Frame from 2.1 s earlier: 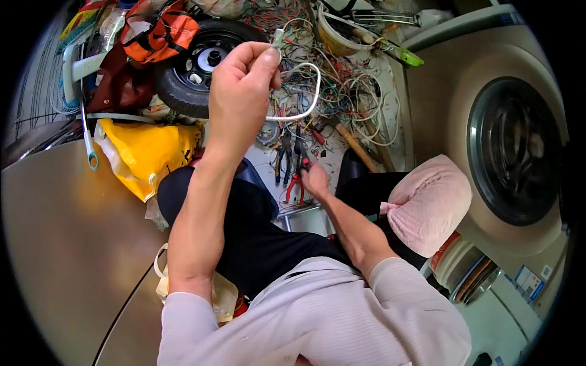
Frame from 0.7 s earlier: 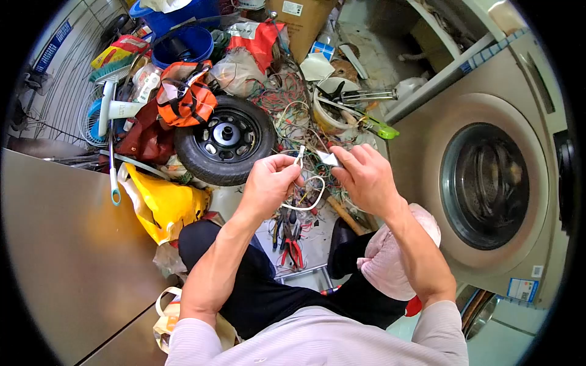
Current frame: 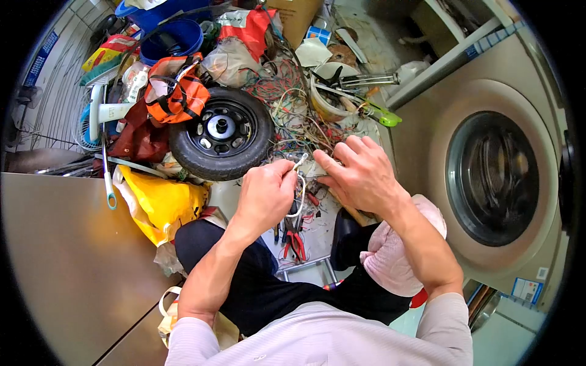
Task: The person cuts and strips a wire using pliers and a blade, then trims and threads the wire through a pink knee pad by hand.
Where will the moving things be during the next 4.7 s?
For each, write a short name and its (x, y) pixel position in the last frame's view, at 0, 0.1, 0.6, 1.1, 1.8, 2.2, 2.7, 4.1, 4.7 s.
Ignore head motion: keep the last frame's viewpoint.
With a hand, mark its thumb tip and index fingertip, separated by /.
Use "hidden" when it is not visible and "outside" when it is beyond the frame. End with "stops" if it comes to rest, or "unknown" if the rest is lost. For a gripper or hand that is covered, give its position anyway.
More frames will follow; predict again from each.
short white cable: (303, 194) (297, 201) (300, 205) (287, 243) (310, 225) (323, 214) (309, 203) (317, 227) (300, 222)
flat metal blade: (320, 169) (316, 173) (324, 175) (330, 167) (325, 161) (329, 159) (333, 150) (342, 152) (310, 169)
left hand: (294, 172)/(294, 167) (293, 178)/(293, 175) (294, 187)/(293, 186) (306, 192)/(312, 193) (310, 174)/(307, 171) (319, 172)/(322, 179) (312, 166)/(309, 158) (311, 169)/(317, 169) (294, 165)/(299, 163)
right hand: (326, 179)/(320, 154) (327, 184)/(320, 159) (334, 182)/(326, 164) (311, 182)/(312, 177) (319, 169)/(320, 167) (329, 164)/(331, 156) (321, 165)/(324, 168) (327, 159)/(326, 159) (311, 180)/(315, 165)

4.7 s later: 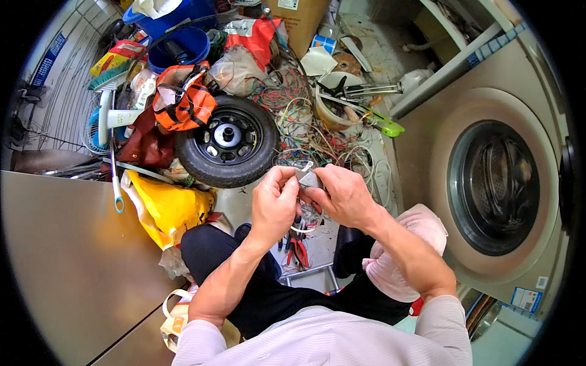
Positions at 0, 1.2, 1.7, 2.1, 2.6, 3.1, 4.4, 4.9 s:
short white cable: (300, 231) (308, 243) (327, 211) (334, 226) (340, 230) (319, 219) (325, 201) (315, 185)
flat metal blade: (311, 180) (331, 179) (369, 147) (358, 161) (351, 164) (353, 164) (400, 122) (351, 173)
left hand: (296, 176)/(301, 174) (313, 193)/(312, 192) (316, 197)/(317, 192) (310, 191)/(310, 188) (308, 193)/(314, 192) (307, 190)/(310, 180) (320, 214)/(321, 214) (308, 195)/(309, 189)
right hand: (311, 191)/(315, 176) (323, 184)/(326, 176) (350, 152)/(352, 162) (334, 172)/(332, 173) (329, 170)/(329, 178) (331, 178)/(326, 178) (380, 122)/(378, 127) (332, 177)/(328, 167)

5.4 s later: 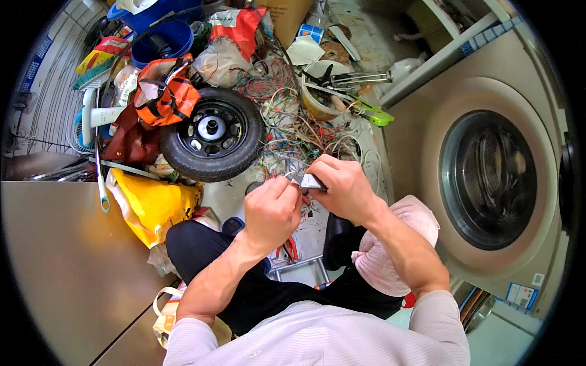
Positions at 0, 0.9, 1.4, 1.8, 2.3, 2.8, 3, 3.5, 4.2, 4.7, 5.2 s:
short white cable: (291, 175) (304, 171) (304, 174) (309, 167) (303, 144) (298, 128) (316, 145) (316, 144) (301, 148) (315, 189) (310, 170)
flat metal blade: (312, 182) (346, 150) (326, 169) (349, 147) (343, 150) (339, 156) (337, 157) (345, 154) (330, 170) (348, 151) (376, 155)
left hand: (296, 193)/(297, 192) (300, 185)/(307, 177) (303, 192)/(310, 183) (305, 185)/(308, 178) (310, 174)/(305, 173) (305, 179)/(309, 154) (305, 172)/(309, 145) (302, 177)/(308, 151) (282, 147)/(295, 151) (291, 159)/(304, 168) (276, 150)/(274, 153)
right hand: (313, 190)/(315, 177) (330, 160)/(326, 161) (322, 170)/(331, 168) (326, 154)/(328, 165) (328, 152)/(324, 160) (323, 162)/(321, 170) (320, 160)/(319, 172) (322, 166)/(320, 174) (311, 169)/(311, 173) (326, 161)/(324, 166) (372, 171)/(379, 177)

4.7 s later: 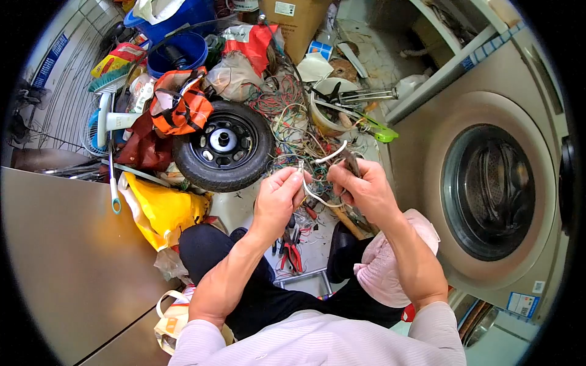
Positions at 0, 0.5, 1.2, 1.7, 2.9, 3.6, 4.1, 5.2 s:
short white cable: (320, 200) (316, 182) (336, 228) (339, 224) (338, 226) (321, 238) (327, 235) (337, 236)
flat metal blade: (352, 165) (379, 170) (352, 168) (346, 173) (341, 181) (348, 177) (355, 177) (354, 181)
left hand: (299, 172)/(311, 180) (286, 163)/(284, 165) (319, 186)/(317, 198) (323, 193)/(315, 199) (320, 191)/(314, 199) (320, 191)/(321, 203) (323, 179)/(333, 196) (331, 193)/(328, 199)
right hand: (331, 174)/(329, 179) (375, 185)/(382, 190) (330, 177)/(327, 177) (328, 184)/(327, 184) (330, 182)/(332, 179) (329, 186)/(329, 189) (334, 186)/(331, 183) (336, 191)/(335, 188)

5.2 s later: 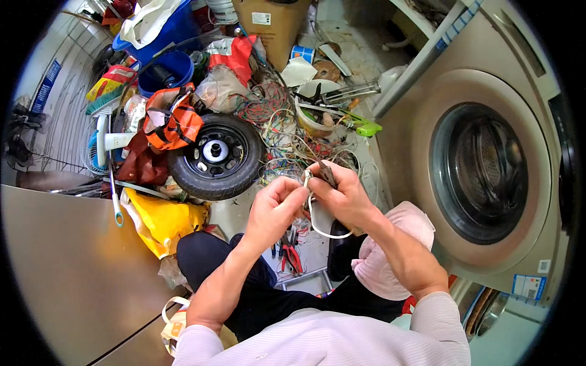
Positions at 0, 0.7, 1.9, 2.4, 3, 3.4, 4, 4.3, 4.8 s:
short white cable: (316, 230) (306, 242) (315, 246) (308, 247) (311, 268) (302, 267) (299, 259) (312, 262) (299, 255)
flat metal blade: (328, 176) (317, 187) (333, 174) (329, 181) (325, 195) (319, 192) (318, 188) (325, 189) (323, 182)
left hand: (304, 189)/(303, 195) (293, 191)/(291, 188) (306, 183)/(306, 178) (303, 193)/(303, 187) (293, 217)/(299, 224) (288, 217)/(295, 229) (291, 218)/(287, 211) (290, 221)/(296, 228) (287, 214)/(285, 206)
right hand: (311, 187)/(310, 184) (308, 187)/(315, 191) (315, 182)/(316, 186) (309, 192)/(314, 199) (304, 206)/(309, 209) (297, 204)/(301, 209) (297, 197)/(304, 203) (303, 197)/(307, 203) (300, 188)/(306, 196)

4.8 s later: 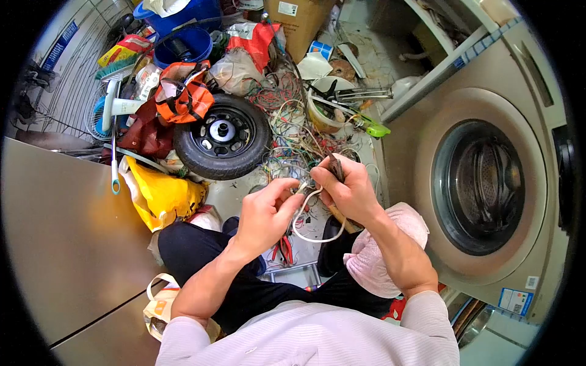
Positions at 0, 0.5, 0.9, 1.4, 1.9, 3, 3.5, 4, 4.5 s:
short white cable: (305, 239) (311, 245) (311, 237) (314, 246) (318, 232) (296, 240) (302, 234) (304, 239) (294, 228)
flat metal blade: (337, 169) (337, 172) (340, 166) (341, 177) (351, 162) (319, 179) (325, 177) (335, 181) (336, 180)
left hand: (297, 196)/(296, 189) (300, 201)/(305, 205) (298, 193)/(308, 195) (301, 200)/(306, 208) (302, 204)/(315, 212) (293, 206)/(296, 206) (294, 197)/(302, 203) (294, 202)/(295, 200) (290, 197)/(291, 193)
right hand: (314, 172)/(318, 181) (315, 179)/(319, 186) (316, 171)/(321, 180) (319, 179)/(321, 186) (329, 161)/(331, 171) (300, 185)/(308, 195) (307, 182)/(313, 196) (314, 190)/(309, 186) (316, 184)/(310, 186)

